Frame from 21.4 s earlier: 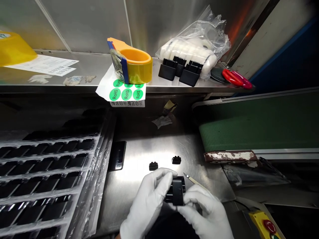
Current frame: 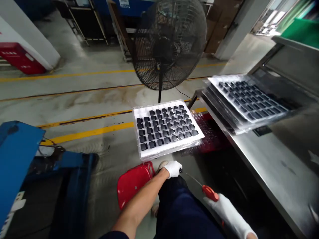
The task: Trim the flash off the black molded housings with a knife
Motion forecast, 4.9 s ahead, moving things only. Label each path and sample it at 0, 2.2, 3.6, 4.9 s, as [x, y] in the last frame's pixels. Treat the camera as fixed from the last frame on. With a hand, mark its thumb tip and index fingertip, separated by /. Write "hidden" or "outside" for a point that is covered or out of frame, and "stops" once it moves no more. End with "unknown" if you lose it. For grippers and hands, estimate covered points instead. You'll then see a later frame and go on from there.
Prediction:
black molded housing: [180, 171] outside hidden hidden
left hand: [183, 160]/[184, 162] outside unknown

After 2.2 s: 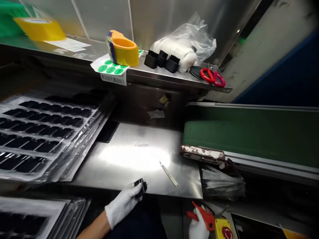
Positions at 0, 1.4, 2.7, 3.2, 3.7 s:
black molded housing: hidden hidden outside outside [282, 145]

